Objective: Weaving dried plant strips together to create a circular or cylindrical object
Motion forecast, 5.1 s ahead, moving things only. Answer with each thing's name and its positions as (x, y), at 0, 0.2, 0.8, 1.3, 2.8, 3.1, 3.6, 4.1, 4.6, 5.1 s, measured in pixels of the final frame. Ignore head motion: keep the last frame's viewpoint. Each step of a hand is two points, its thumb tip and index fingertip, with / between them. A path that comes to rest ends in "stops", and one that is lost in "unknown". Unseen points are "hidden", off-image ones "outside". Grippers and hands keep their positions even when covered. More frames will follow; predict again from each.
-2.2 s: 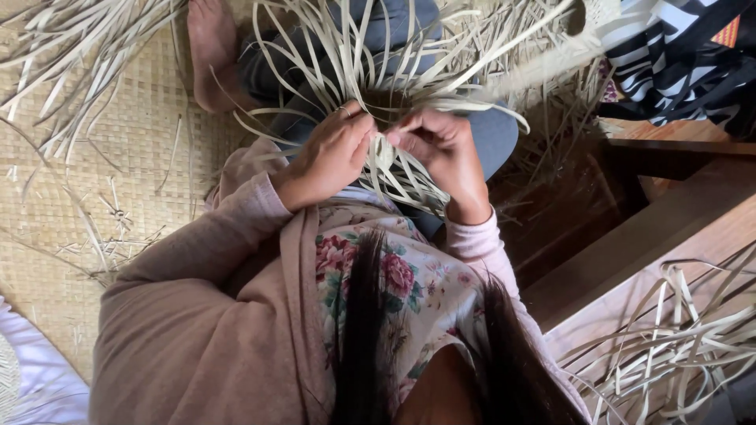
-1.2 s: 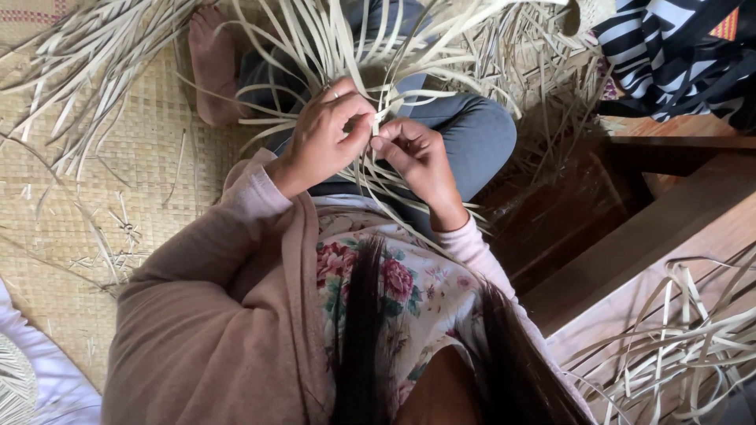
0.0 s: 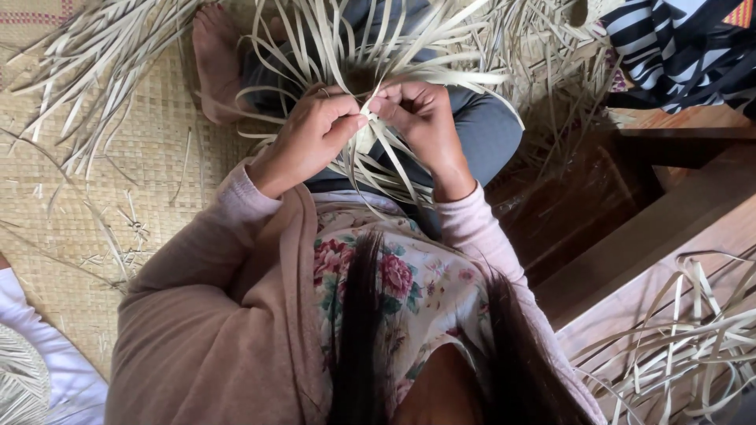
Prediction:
partly woven straw piece with loose strips: (365, 128) (363, 130) (359, 129) (365, 132) (361, 135) (370, 133) (380, 132) stops
left hand: (364, 120)/(349, 130) (360, 124)/(351, 131) (356, 112)/(345, 126) (360, 126)/(346, 137) (354, 126)/(357, 128) (362, 126)/(367, 126) (366, 134)/(370, 131) (364, 129)/(373, 125) (372, 131)/(374, 130) (371, 128)/(375, 133)
right hand: (372, 104)/(376, 105) (371, 105)/(369, 99) (372, 134)/(368, 120) (357, 82)/(361, 86) (383, 144)/(378, 121) (380, 111)/(376, 104) (434, 45)/(434, 51) (389, 112)/(398, 114) (390, 121)/(403, 103) (384, 110)/(387, 113)

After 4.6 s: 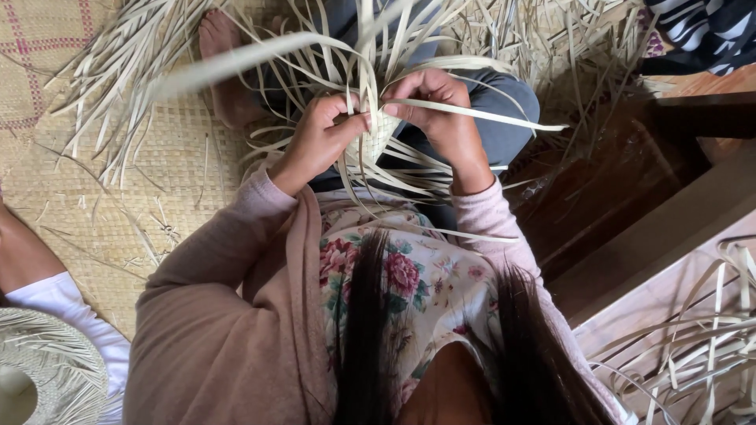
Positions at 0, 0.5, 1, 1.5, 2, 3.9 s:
partly woven straw piece with loose strips: (373, 128) (376, 129) (371, 126) (375, 126) (369, 130) (359, 141)
left hand: (371, 123)/(373, 122) (371, 120)/(376, 125) (365, 112)/(355, 125) (379, 114)/(376, 114) (377, 117)/(373, 114) (325, 111)/(313, 114)
right hand: (388, 112)/(399, 92) (380, 101)/(383, 104) (356, 149)/(363, 111) (687, 110)/(666, 141) (371, 144)/(386, 120) (366, 154)/(364, 124)

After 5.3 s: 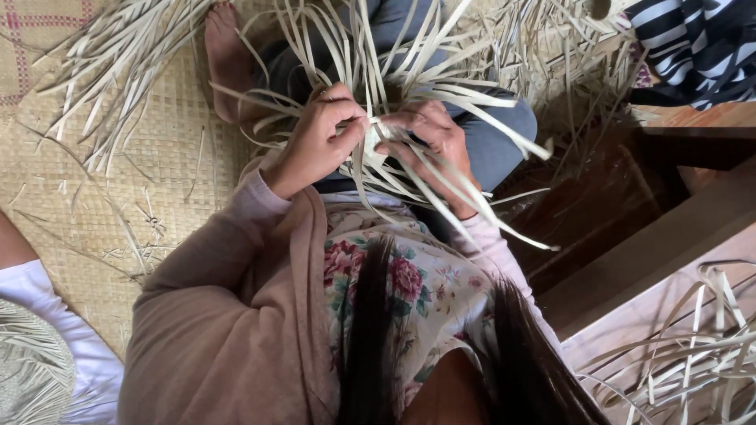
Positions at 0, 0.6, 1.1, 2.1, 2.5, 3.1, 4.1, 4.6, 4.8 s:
partly woven straw piece with loose strips: (373, 139) (375, 150) (368, 153) (380, 155) (379, 151) (373, 172) (406, 105) (392, 108) (395, 109)
left hand: (362, 122)/(362, 127) (367, 140)/(362, 152) (362, 131)/(355, 145) (377, 147)/(372, 153) (372, 142)/(370, 154) (368, 161)/(366, 170) (406, 92)/(402, 97) (395, 96)/(389, 105) (400, 94)/(396, 102)
right hand: (378, 153)/(384, 120) (380, 133)/(388, 136) (376, 154)/(377, 154) (384, 129)/(395, 135) (376, 126)/(385, 127) (381, 173)/(381, 178) (422, 90)/(467, 56) (411, 100)/(408, 84) (413, 93)/(409, 89)

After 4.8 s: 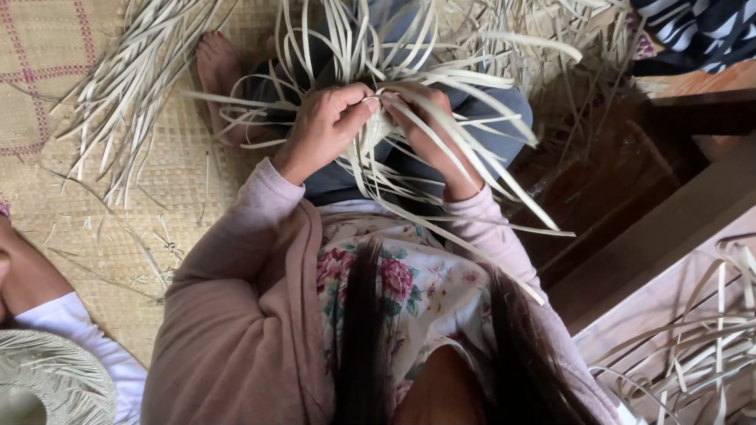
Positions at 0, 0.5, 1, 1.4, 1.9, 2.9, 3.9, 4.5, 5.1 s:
partly woven straw piece with loose strips: (372, 120) (370, 124) (365, 124) (370, 122) (367, 119) (369, 115) (343, 126) (342, 126) (344, 120)
left hand: (375, 105)/(374, 114) (378, 117)/(372, 122) (364, 109)/(351, 125) (368, 115)/(353, 129) (362, 114)/(353, 126) (375, 107)/(357, 95) (320, 16)/outside (331, 102)/(330, 98) (335, 99)/(313, 92)
right hand: (387, 103)/(383, 99) (379, 97)/(385, 106) (377, 143)/(372, 135) (380, 96)/(380, 82) (385, 92)/(386, 85) (453, 149)/(432, 158) (363, 148)/(342, 93) (356, 145)/(346, 96) (347, 138)/(353, 137)

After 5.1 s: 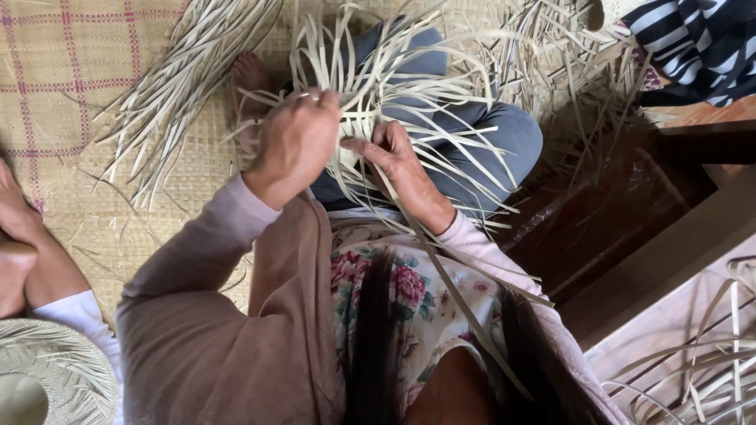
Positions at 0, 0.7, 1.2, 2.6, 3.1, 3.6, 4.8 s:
partly woven straw piece with loose strips: (354, 132) (331, 124) (333, 125) (481, 103) (462, 118) (463, 119) (461, 125)
left hand: (347, 113)/(327, 106) (312, 105)/(306, 98) (320, 106)/(299, 111) (477, 99)/(456, 103) (437, 111)/(434, 110) (438, 118)/(439, 118) (438, 127)/(437, 125)
right hand: (356, 148)/(363, 148) (361, 173)/(341, 157) (371, 172)/(347, 162) (470, 141)/(472, 96) (501, 162)/(504, 134) (496, 128)/(501, 106) (553, 67)/(575, 27)

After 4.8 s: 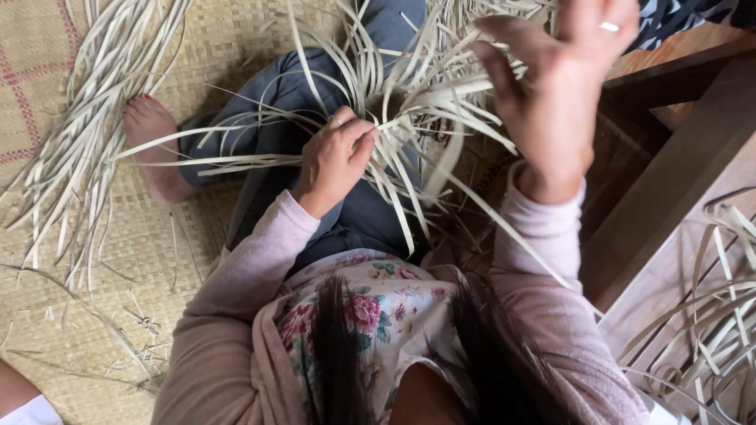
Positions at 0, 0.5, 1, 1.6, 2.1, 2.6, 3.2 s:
partly woven straw piece with loose strips: (393, 130) (392, 134) (391, 121) (372, 88) (359, 143) (369, 153) (371, 157)
left hand: (372, 137)/(371, 135) (377, 145)/(373, 148) (369, 117)/(366, 122) (346, 77)/(353, 83) (330, 141)/(332, 146) (339, 164)/(343, 149) (353, 163)/(346, 162)
right hand: (457, 60)/(465, 19) (403, 98)/(372, 111) (464, 20)/(452, 11) (417, 157)/(399, 118) (565, 124)/(567, 125) (400, 212)/(392, 183) (473, 176)/(468, 165)

